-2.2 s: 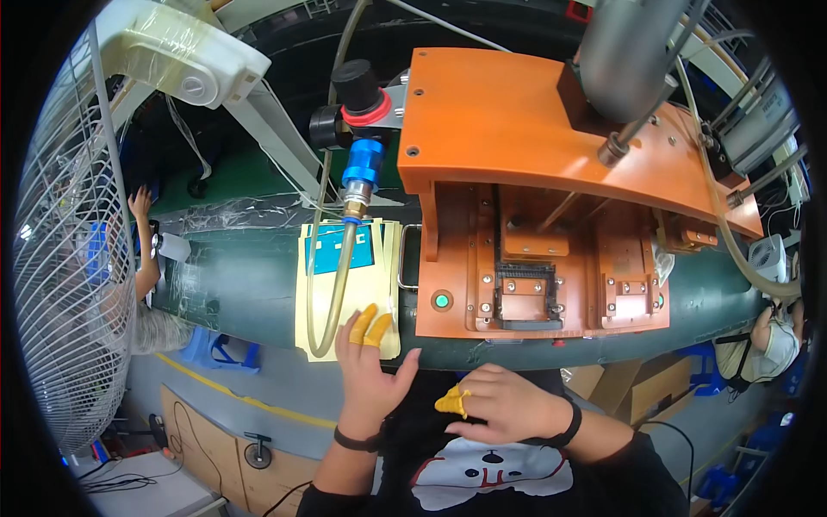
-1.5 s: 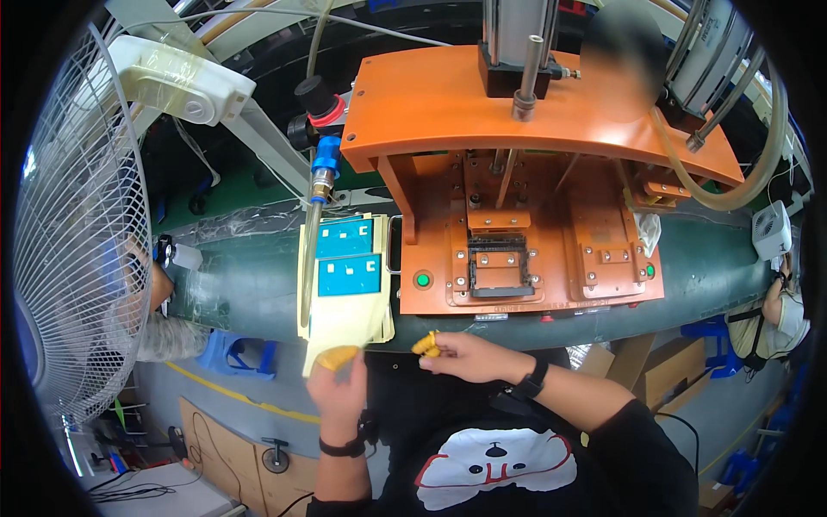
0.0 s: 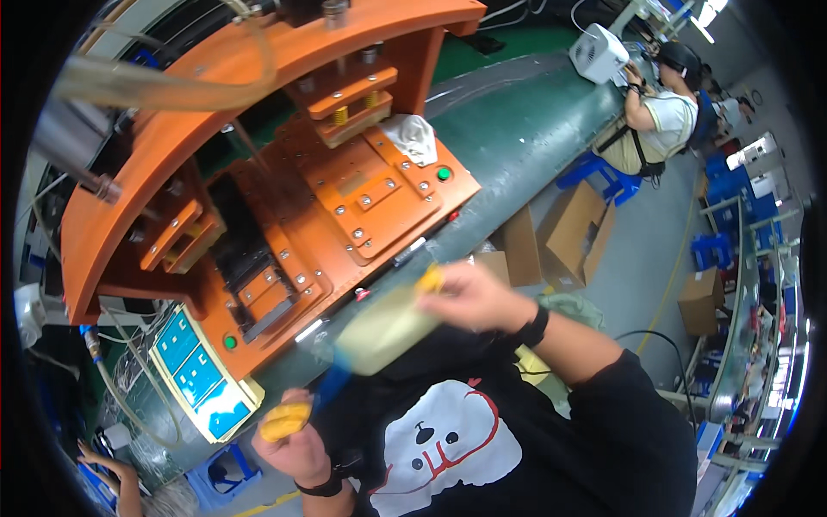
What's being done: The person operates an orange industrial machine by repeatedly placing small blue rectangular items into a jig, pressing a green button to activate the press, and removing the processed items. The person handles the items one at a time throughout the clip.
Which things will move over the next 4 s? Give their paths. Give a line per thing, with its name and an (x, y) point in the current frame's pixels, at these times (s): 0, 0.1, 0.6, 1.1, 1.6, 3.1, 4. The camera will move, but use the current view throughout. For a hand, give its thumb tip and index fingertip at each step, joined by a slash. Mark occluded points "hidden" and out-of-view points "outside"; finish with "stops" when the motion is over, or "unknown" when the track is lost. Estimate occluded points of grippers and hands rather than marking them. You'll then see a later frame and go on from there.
yellow backing sheet: (388, 328) (447, 264) (539, 351) hidden hidden hidden hidden
blue rectangular film: (332, 381) (346, 366) (370, 381) (348, 379) (259, 315) (246, 250) (246, 250)
black plastic phone frame: (246, 262) (246, 262) (246, 262) (246, 262) (348, 294) hidden hidden
left hand: (297, 439)/(296, 413) (295, 445)/(292, 419) (339, 399)/(336, 381) (335, 387)/(327, 374) (214, 305)/(212, 286) (261, 336)/(229, 303) (277, 314)/(231, 291)
right hand: (420, 307)/(414, 304) (487, 250)/(478, 245) (566, 338)/(572, 336) (316, 332)/(295, 310) (445, 271)/(424, 245) (430, 84)/(428, 69) (601, 293)/(585, 254)

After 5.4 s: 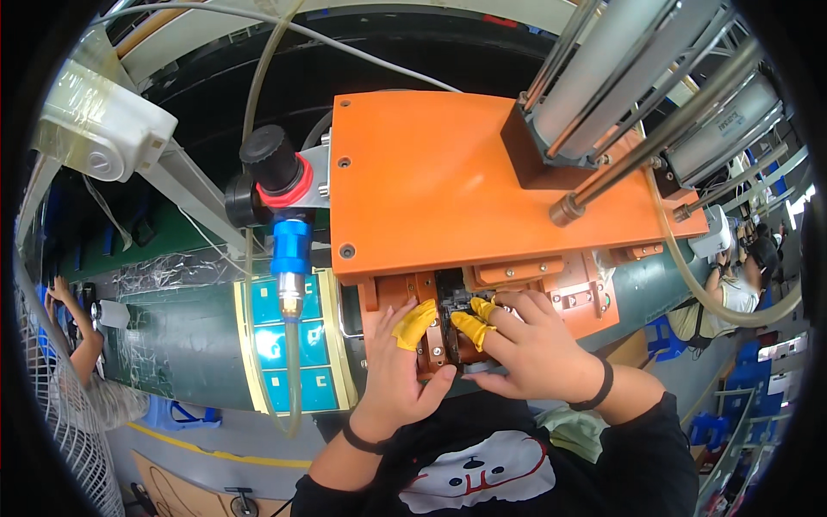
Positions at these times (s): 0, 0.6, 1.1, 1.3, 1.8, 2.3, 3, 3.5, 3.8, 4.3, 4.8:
blue rectangular film: hidden hidden hidden hidden hidden hidden hidden (571, 352) (623, 260) hidden hidden
blue rectangular film: (298, 388) (298, 388) (298, 388) (298, 388) (302, 386) (222, 362) (403, 472) (486, 346) (446, 278) (447, 273) (469, 283)
black plastic phone frame: (460, 310) (462, 296) (462, 296) (462, 296) (462, 296) (462, 296) (453, 292) (585, 348) (627, 270) hidden hidden
left hand: (454, 366)/(430, 312) (411, 359)/(396, 322) (395, 374)/(386, 341) (344, 378)/(330, 353) (339, 395)/(310, 371) (190, 364)/(185, 363) (349, 450)/(340, 424) (439, 288)/(434, 257) (399, 240)/(395, 216) (402, 235)/(394, 211) (436, 257)/(425, 230)
right hand: (476, 374)/(479, 336) (474, 377)/(476, 321) (429, 441)/(426, 422) (405, 432)/(397, 409) (364, 415)/(345, 373) (363, 414)/(336, 382) (484, 361)/(485, 344) (668, 331)/(657, 324) (657, 313)/(650, 308) (581, 204)/(572, 206) (604, 281)/(607, 271)

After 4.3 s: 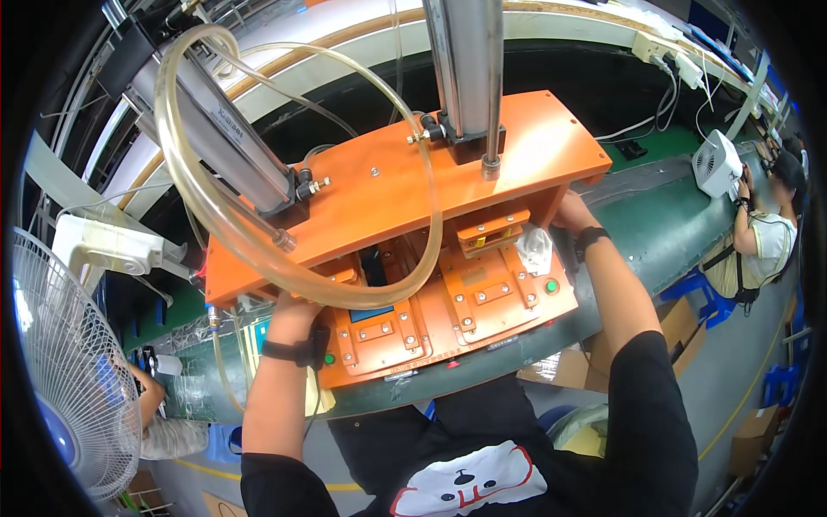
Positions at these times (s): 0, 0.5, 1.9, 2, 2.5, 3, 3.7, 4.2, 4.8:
left hand: (341, 272)/(335, 254) (358, 284)/(352, 264) (377, 360)/(353, 335) (378, 361)/(353, 335) (375, 361)/(352, 333) (360, 371)/(352, 336) (358, 367)/(348, 337) (350, 370)/(346, 337) (353, 365)/(352, 334)
right hand: (545, 187)/(541, 193) (591, 260)/(596, 248) (598, 290)/(601, 281) (598, 291)/(601, 281) (598, 291)/(602, 280) (598, 292)/(601, 282) (595, 287)/(599, 284) (551, 190)/(551, 178) (647, 241)/(641, 236)

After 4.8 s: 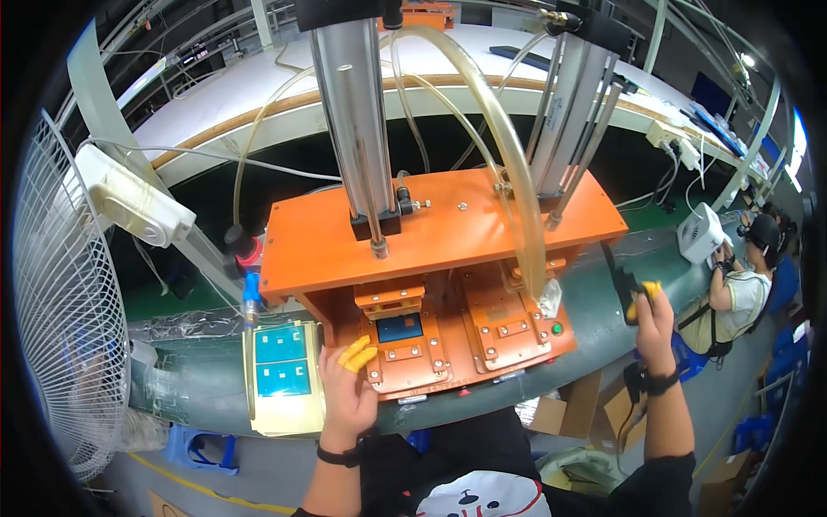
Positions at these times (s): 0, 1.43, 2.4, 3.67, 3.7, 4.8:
blue rectangular film: (398, 323) hidden hidden hidden hidden (604, 289)
blue rectangular film: (283, 377) (283, 377) (284, 377) (263, 473) (274, 483) (382, 310)
black plastic phone frame: (623, 284) (402, 333) (403, 337) (403, 337) (403, 337) (613, 299)
left hand: (367, 385)/(374, 354) (373, 383)/(371, 348) (316, 395)/(295, 375) (225, 446)/(226, 431) (241, 460)/(243, 443) (358, 289)/(356, 273)
right hand: (640, 296)/(635, 292) (412, 392)/(409, 345) (346, 449)/(341, 429) (400, 415)/(398, 396) (414, 400)/(412, 379) (639, 336)/(631, 330)

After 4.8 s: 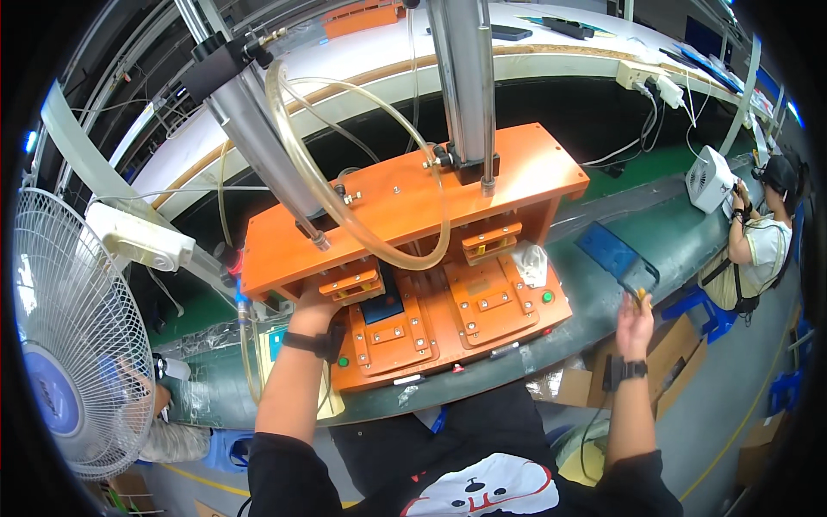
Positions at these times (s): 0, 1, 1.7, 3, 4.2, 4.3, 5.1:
black plastic phone frame: hidden hidden hidden hidden (588, 340) (520, 400) (374, 318)
left hand: (352, 282)/(350, 268) (367, 333)/(365, 318) (381, 366)/(360, 336) (372, 367)/(352, 343) (380, 366)/(366, 333) (382, 365)/(367, 331) (375, 360)/(351, 324)
right hand: (650, 295)/(641, 290) (549, 224)/(548, 231) (557, 227)/(553, 231) (544, 221)/(549, 215) (671, 368)/(663, 350) (602, 429)/(613, 418) (400, 360)/(391, 345)

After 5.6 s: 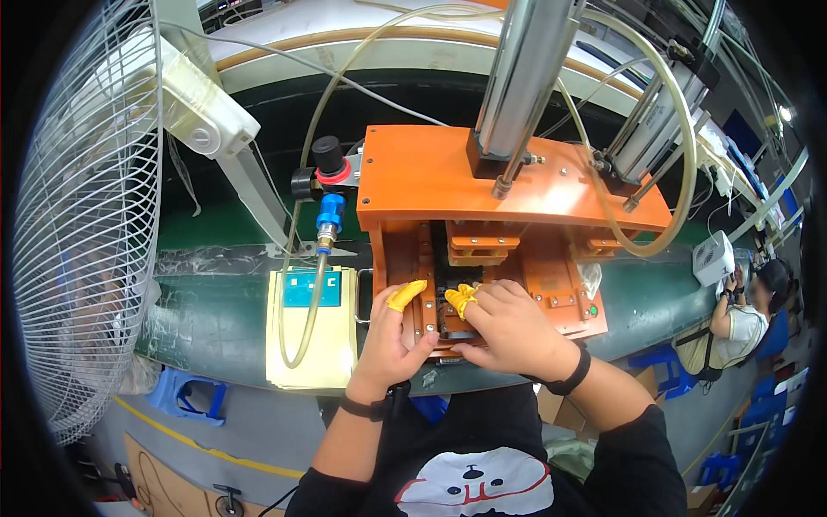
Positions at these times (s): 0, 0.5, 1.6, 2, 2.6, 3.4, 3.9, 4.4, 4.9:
yellow backing sheet: (313, 327) (313, 327) (311, 325) (337, 384) (400, 405) (582, 486) hidden hidden hidden
blue rectangular film: hidden hidden hidden hidden hidden hidden hidden (487, 283) (634, 319)
blue rectangular film: (313, 288) (313, 288) (315, 294) (331, 353) (375, 378) (468, 420) (466, 399) (446, 390) (424, 284)
black plastic phone frame: (460, 287) (461, 291) (461, 291) (461, 291) (461, 291) (461, 291) (461, 291) (490, 293) (644, 334)
left hand: (436, 335)/(419, 289) (400, 359)/(391, 327) (322, 369)/(316, 360) (370, 428)/(367, 421) (392, 407)/(385, 394) (431, 405)/(432, 396) (454, 413)/(457, 402) (424, 366)/(427, 346) (415, 247)/(412, 231)
right hand: (464, 348)/(463, 310) (467, 413)/(464, 383) (418, 420)/(416, 405) (364, 389)/(356, 386) (413, 416)/(423, 409) (565, 500)/(568, 506) (537, 395)/(538, 381) (509, 333)/(516, 318) (670, 366)/(665, 355)

